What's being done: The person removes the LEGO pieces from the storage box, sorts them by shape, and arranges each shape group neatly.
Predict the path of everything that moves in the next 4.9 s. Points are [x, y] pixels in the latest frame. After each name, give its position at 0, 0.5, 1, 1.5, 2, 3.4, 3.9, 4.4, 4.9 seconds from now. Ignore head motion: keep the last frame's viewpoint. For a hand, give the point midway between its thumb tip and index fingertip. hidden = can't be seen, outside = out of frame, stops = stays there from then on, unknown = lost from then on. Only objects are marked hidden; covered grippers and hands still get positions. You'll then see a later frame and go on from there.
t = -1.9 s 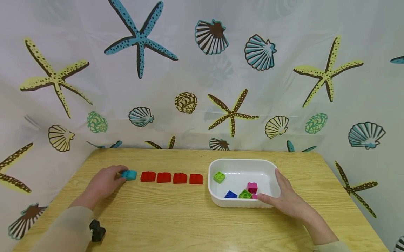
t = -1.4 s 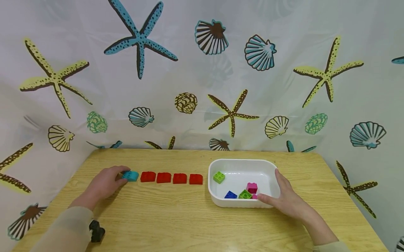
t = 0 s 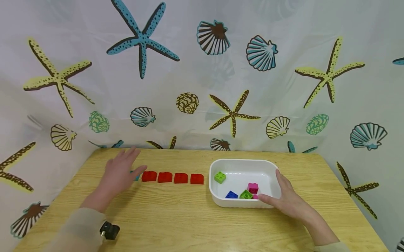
left hand: [139, 156] [159, 151] [182, 151] [205, 157] [215, 165] [215, 172] stops

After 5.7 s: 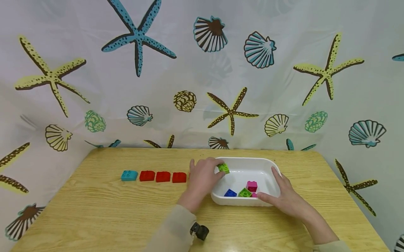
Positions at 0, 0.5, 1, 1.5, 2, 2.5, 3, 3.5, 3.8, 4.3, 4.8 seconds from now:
lime green square LEGO brick: [223, 168] [208, 163] [195, 171] [193, 182] [195, 190] stops
left hand: [211, 164] [198, 161] [186, 168] [184, 177] [186, 184] [185, 185] [185, 185] [188, 180] [199, 175] [220, 172] [236, 172]

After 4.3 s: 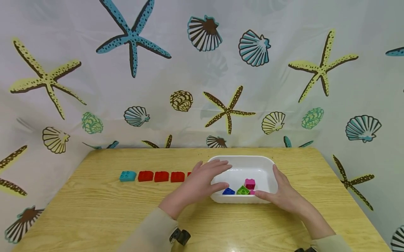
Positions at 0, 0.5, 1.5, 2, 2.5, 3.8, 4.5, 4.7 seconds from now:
pink square LEGO brick: [250, 184] [250, 184] [250, 184] [251, 184] [251, 185] [246, 177] [232, 172] [225, 171]
left hand: [217, 171] [233, 171] [237, 172] [236, 178] [236, 179] [233, 173] [220, 170] [215, 168]

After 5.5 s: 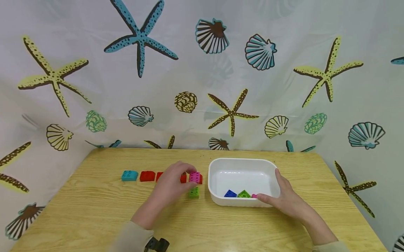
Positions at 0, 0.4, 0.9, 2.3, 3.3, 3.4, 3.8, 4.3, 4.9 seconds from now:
pink square LEGO brick: [194, 178] [180, 180] [176, 188] [176, 191] stops
left hand: [187, 173] [174, 176] [170, 184] [170, 185] [202, 169] [207, 170] [223, 174] [231, 181] [229, 186]

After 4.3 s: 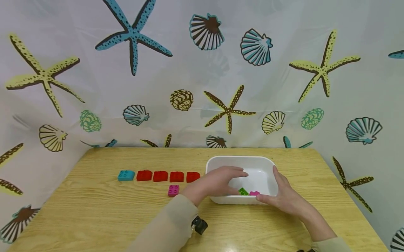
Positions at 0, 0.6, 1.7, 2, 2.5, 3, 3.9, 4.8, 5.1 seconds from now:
lime green square LEGO brick: [242, 192] [242, 192] [244, 184] [244, 183] [244, 176] [242, 171] [240, 164] [229, 163] [223, 163]
left hand: [229, 179] [227, 184] [229, 179] [229, 178] [231, 172] [230, 169] [228, 162] [219, 159] [213, 161]

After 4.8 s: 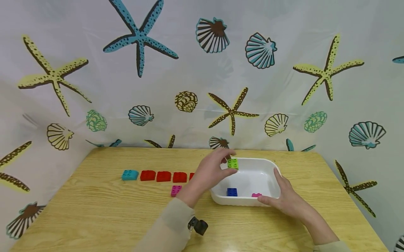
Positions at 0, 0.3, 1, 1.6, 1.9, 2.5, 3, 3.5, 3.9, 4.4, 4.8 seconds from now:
lime green square LEGO brick: [232, 164] [226, 164] [197, 166] [173, 174] [165, 177] [159, 187] [160, 190] stops
left hand: [222, 160] [216, 162] [190, 162] [167, 169] [160, 172] [156, 182] [156, 185] [155, 184] [156, 184] [156, 184] [154, 181]

